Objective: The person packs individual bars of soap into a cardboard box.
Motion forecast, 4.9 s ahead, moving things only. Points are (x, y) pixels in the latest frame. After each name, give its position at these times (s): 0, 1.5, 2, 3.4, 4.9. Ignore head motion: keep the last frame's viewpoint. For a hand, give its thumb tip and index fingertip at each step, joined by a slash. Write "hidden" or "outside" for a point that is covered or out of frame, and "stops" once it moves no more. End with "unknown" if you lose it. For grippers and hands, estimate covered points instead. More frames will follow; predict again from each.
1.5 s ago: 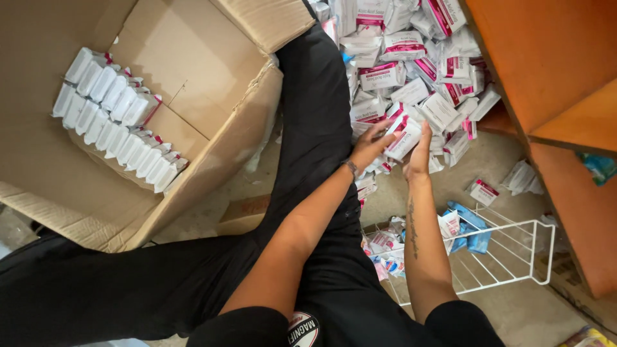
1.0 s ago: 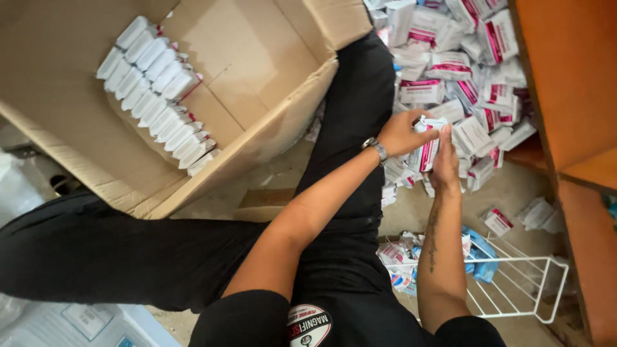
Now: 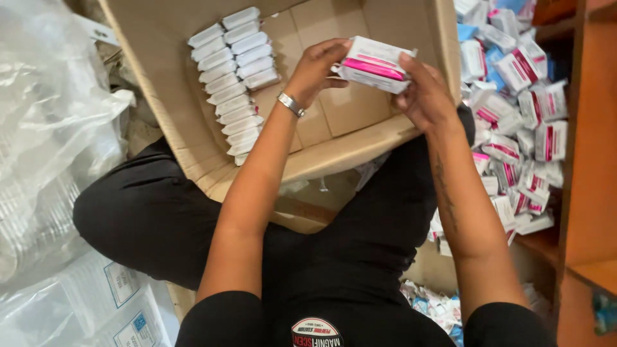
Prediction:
white and pink wrapped soap bar: (376, 65) (295, 66) (292, 65) (263, 67) (263, 67)
left hand: (344, 47)/(352, 46) (303, 65)/(274, 67) (297, 64)/(279, 61) outside (499, 66)/(483, 68)
right hand: (407, 57)/(391, 65) (299, 62)/(294, 46) (303, 68)/(295, 46) outside (557, 92)/(550, 77)

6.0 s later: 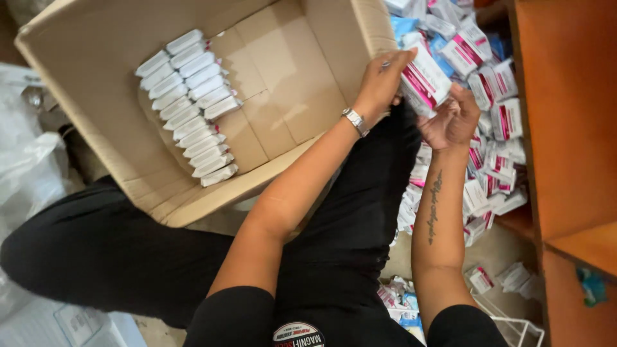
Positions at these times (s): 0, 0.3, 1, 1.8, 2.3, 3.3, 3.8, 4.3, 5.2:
white and pink wrapped soap bar: (423, 79) (344, 67) (209, 79) (227, 97) (227, 94) (226, 97) (215, 110) (205, 124) (205, 124)
left hand: (413, 54)/(416, 60) (319, 54)/(326, 50) (176, 76)/(195, 78) (203, 89)/(204, 89) (224, 96)/(205, 97) (216, 94)/(197, 97) (176, 72)/(185, 67) (395, 119)/(407, 113) (412, 181)/(414, 176)
right hand: (459, 84)/(429, 72) (376, 63)/(359, 59) (199, 57)/(206, 68) (222, 91)/(224, 89) (220, 101)/(226, 85) (235, 109)/(237, 81) (215, 56)/(216, 37) (430, 131)/(424, 109) (389, 207)/(419, 188)

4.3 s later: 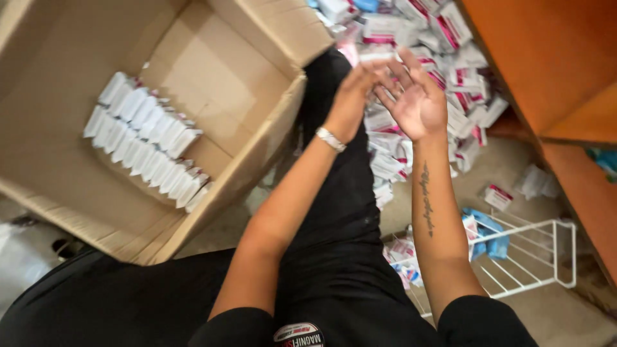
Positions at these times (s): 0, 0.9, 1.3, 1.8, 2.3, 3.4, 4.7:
white and pink wrapped soap bar: hidden (406, 148) (428, 144) (419, 140) (406, 135) (250, 96) (117, 84)
left hand: (373, 73)/(383, 62) (408, 127)/(408, 121) (406, 124)/(409, 119) (417, 126)/(413, 129) (398, 123)/(385, 130) (253, 93)/(239, 55) (150, 87)/(148, 87)
right hand: (413, 74)/(400, 52) (392, 162)/(417, 132) (430, 138)/(418, 130) (434, 123)/(397, 134) (432, 128)/(397, 130) (300, 66)/(276, 84) (136, 53)/(142, 51)

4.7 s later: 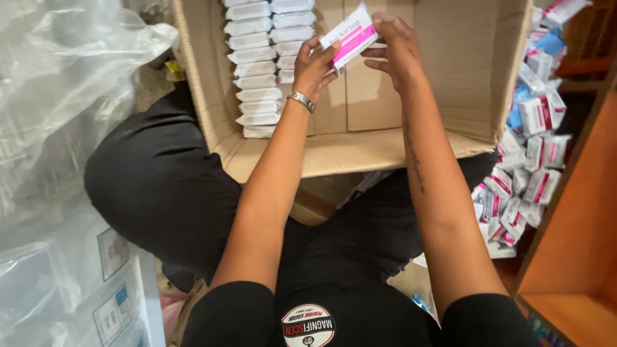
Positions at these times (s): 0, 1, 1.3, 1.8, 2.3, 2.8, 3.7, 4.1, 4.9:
white and pink wrapped soap bar: (349, 37) (318, 78) (318, 89) (316, 82) (317, 80) (314, 81) (267, 77) stops
white and pink wrapped soap bar: (498, 182) (498, 182) (498, 182) (498, 182) (498, 182) (498, 182) (498, 182) (502, 176) (510, 164)
left hand: (337, 46)/(325, 40) (297, 62)/(296, 76) (304, 80)/(297, 76) (306, 82)/(301, 70) (308, 80)/(307, 76) (313, 69)/(291, 73) (450, 43)/(442, 17) (543, 147)/(548, 138) (501, 159)/(499, 158)
right hand: (379, 22)/(372, 19) (319, 53)/(323, 61) (323, 80)/(329, 81) (326, 81)/(326, 70) (330, 78)/(326, 75) (329, 80)/(321, 74) (480, 46)/(477, 29) (580, 167)/(583, 158) (524, 170)/(522, 175)

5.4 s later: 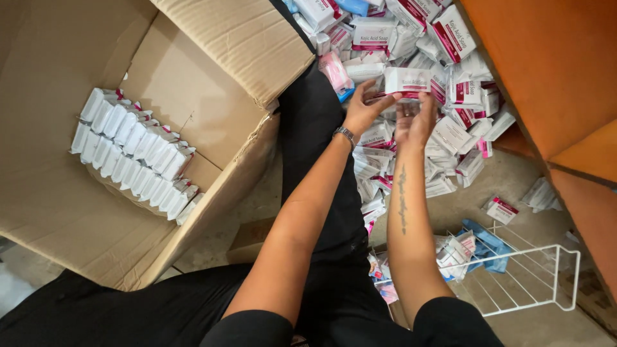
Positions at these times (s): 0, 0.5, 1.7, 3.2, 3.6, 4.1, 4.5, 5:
white and pink wrapped soap bar: (408, 82) (386, 103) (298, 145) (134, 170) (170, 169) (182, 170) stops
left hand: (393, 97)/(375, 81) (388, 105)/(380, 100) (276, 150)/(284, 129) (109, 174)/(129, 170) (156, 170)/(169, 165) (177, 170)/(179, 162) (185, 172)/(185, 163) (181, 174)/(184, 165)
right hand: (425, 94)/(428, 90) (405, 113)/(410, 97) (333, 133)/(337, 136) (96, 169)/(117, 163) (134, 173)/(150, 170) (162, 177)/(164, 171) (172, 176)/(166, 163) (171, 174)/(165, 157)

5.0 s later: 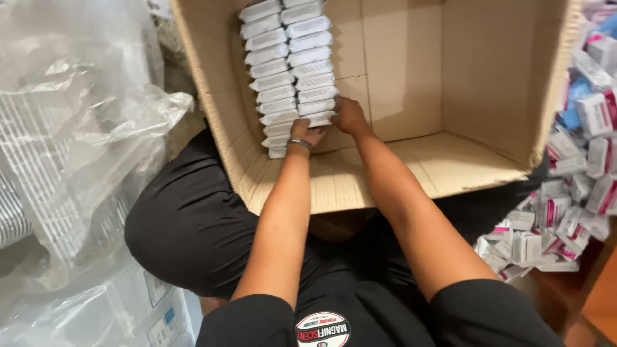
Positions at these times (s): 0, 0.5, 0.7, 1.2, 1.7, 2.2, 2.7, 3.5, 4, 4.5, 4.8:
white and pink wrapped soap bar: (319, 120) (292, 113) (281, 111) stops
white and pink wrapped soap bar: hidden (506, 183) (506, 183) (506, 183) (506, 183) (513, 187) (534, 200) (530, 182) (559, 190) (601, 194) (547, 169)
left hand: (309, 117)/(314, 111) (326, 63)/(344, 63) (420, 46)/(451, 41) (580, 159)/(589, 168) (505, 179)/(503, 181) (508, 178)/(505, 175) (508, 176)/(503, 178) (529, 184)/(514, 173) (560, 182)/(552, 165) (602, 164)/(601, 164) (530, 129)/(539, 134)
right hand: (330, 117)/(334, 99) (346, 62)/(353, 51) (433, 43)/(434, 28) outside (520, 185)/(523, 181) (517, 184)/(521, 180) (567, 197)/(552, 192) (561, 201)/(543, 189) (599, 204)/(569, 187) outside outside/(591, 150)

